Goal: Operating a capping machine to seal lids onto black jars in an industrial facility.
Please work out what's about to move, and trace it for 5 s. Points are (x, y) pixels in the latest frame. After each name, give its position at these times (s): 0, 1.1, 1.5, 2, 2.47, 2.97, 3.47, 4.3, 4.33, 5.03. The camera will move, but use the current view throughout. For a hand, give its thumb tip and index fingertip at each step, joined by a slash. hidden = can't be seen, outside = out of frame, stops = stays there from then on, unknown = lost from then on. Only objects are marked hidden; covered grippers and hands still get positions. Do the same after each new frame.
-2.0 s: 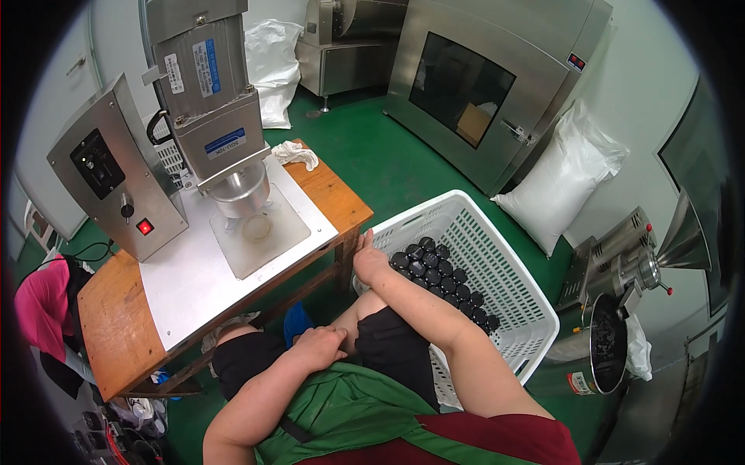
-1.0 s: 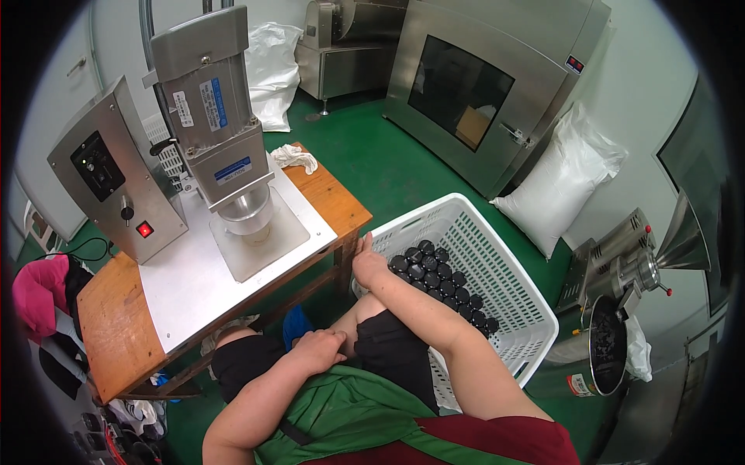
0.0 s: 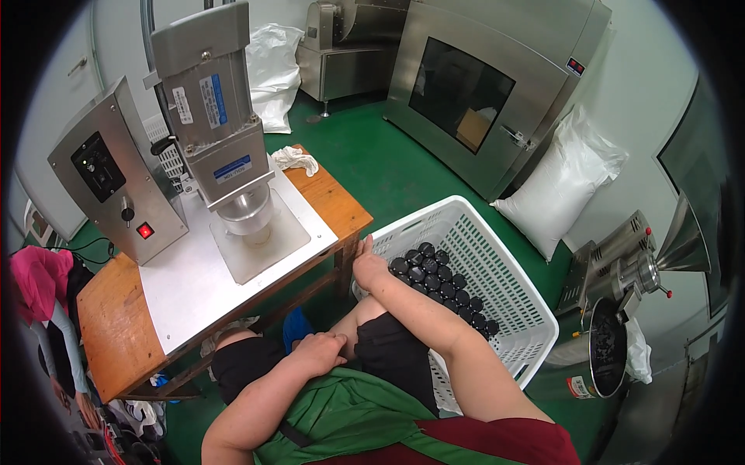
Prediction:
black lidded jar: hidden hidden hidden hidden (86, 314) (86, 314) (86, 314) (97, 311) (97, 310) (225, 265)

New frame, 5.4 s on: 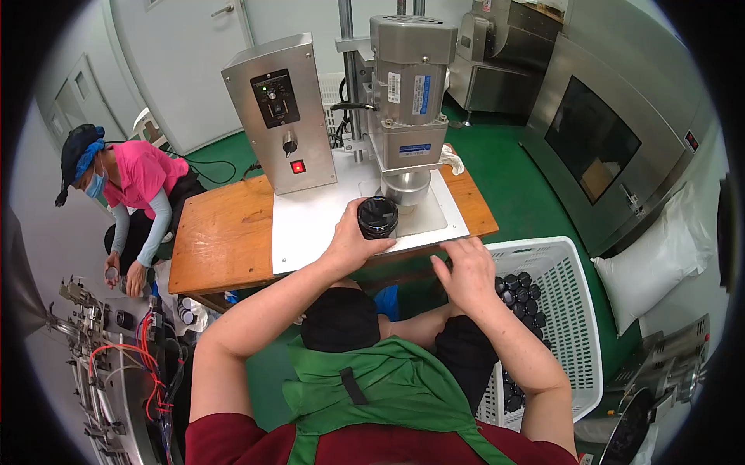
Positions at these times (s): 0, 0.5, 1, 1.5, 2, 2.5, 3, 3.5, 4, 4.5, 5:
black lidded jar: (377, 217) (375, 222) (398, 201) (402, 198) (404, 201) (406, 206) (406, 207) (404, 202) (440, 260) (565, 361) (538, 396)
left hand: (388, 240)/(364, 201) (380, 247)/(362, 206) (400, 226)/(379, 183) (412, 217)/(387, 183) (416, 214)/(387, 179) (415, 213)/(384, 177) (415, 214)/(385, 178) (414, 213)/(386, 179) (445, 287)/(425, 228) (443, 321)/(465, 284) (283, 299)/(286, 277)
right hand: (436, 259)/(445, 248) (385, 257)/(399, 221) (399, 229)/(418, 199) (401, 218)/(417, 192) (406, 217)/(416, 197) (402, 217)/(417, 199) (404, 218)/(416, 201) (405, 217)/(414, 196) (434, 287)/(451, 253) (557, 361)/(571, 363) (535, 391)/(539, 401)

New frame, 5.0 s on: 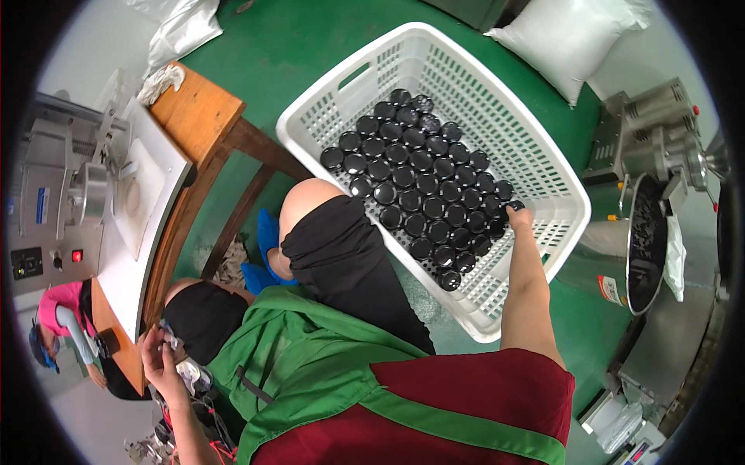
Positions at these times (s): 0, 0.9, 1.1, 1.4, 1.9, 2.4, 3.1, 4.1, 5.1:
black lidded jar: (106, 343) (112, 335) (108, 332) (129, 269) (157, 180) (154, 171) (161, 173) (160, 174) (256, 207)
left hand: (165, 344)/(152, 326) (116, 326)/(109, 334) (110, 325)/(104, 332) (136, 287)/(112, 264) (167, 209)/(130, 184) (154, 194)/(121, 169) (158, 188)/(126, 170) (158, 191)/(135, 166) (243, 287)/(185, 221)
right hand: (505, 206)/(518, 214) (490, 123)/(495, 102) (402, 111)/(390, 79) (186, 239)/(157, 205) (168, 208)/(138, 159) (156, 195)/(146, 160) (152, 200)/(150, 167) (146, 207)/(147, 173) (256, 234)/(258, 160)

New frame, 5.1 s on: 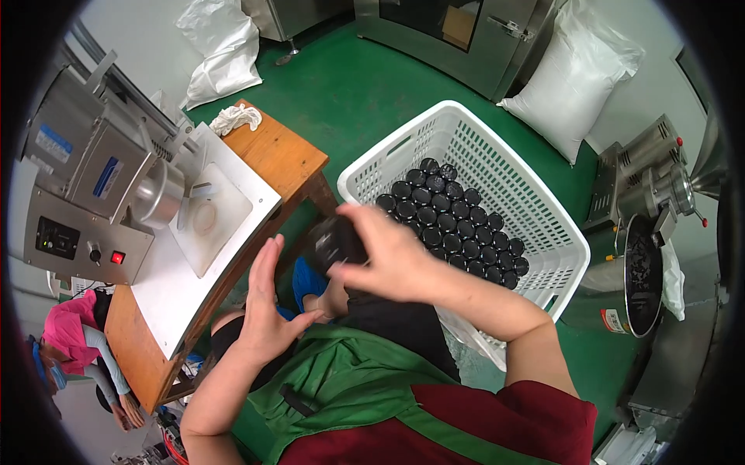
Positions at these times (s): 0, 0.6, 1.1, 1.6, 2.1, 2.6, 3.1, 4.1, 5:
black lidded jar: (338, 245) (375, 212) hidden hidden hidden hidden hidden hidden hidden
black lidded jar: hidden hidden hidden (102, 368) (119, 336) (141, 315) (195, 225) stops
left hand: (309, 316)/(271, 248) (247, 348)/(235, 317) (253, 344)/(240, 322) (186, 338)/(148, 334) (127, 318)/(114, 339) (179, 301)/(145, 277) (240, 225)/(188, 199) (228, 212)/(188, 193) (228, 211)/(195, 193)
right hand: (339, 268)/(347, 207) (371, 226)/(379, 201) (392, 200)/(391, 181) (323, 174)/(315, 165) (339, 191)/(323, 184) (251, 274)/(233, 245) (234, 226)/(216, 179) (220, 224)/(221, 195) (221, 222)/(223, 196)

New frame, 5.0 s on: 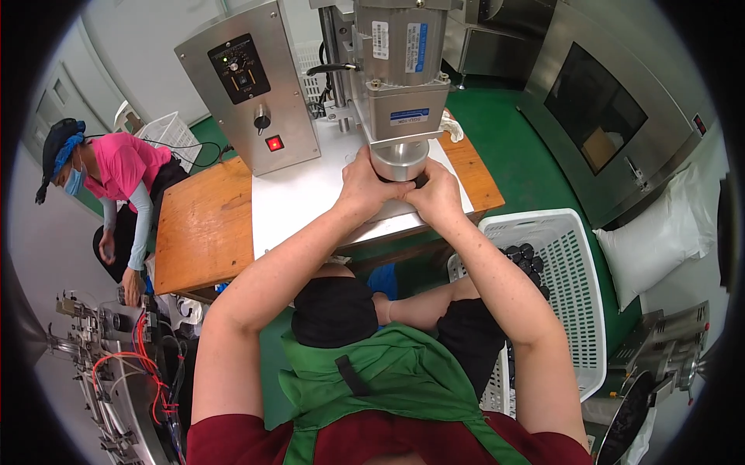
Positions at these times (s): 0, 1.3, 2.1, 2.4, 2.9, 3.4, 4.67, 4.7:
black lidded jar: (400, 180) (496, 256) hidden hidden hidden hidden hidden hidden
black lidded jar: hidden (235, 193) (173, 208) (200, 204) (386, 217) (399, 182) stops
left hand: (410, 187)/(381, 151) (370, 298)/(383, 255) (189, 200)/(160, 206) (223, 197)/(203, 190) (404, 237)/(375, 190) (401, 215)/(383, 160) (402, 191)/(374, 147) (405, 191)/(375, 146)
right hand: (396, 191)/(410, 173) (481, 261)/(500, 259) (525, 260)/(527, 245) (481, 250)/(479, 231) (393, 245)/(403, 193) (399, 208)/(417, 158) (397, 193)/(406, 167) (396, 193)/(406, 167)

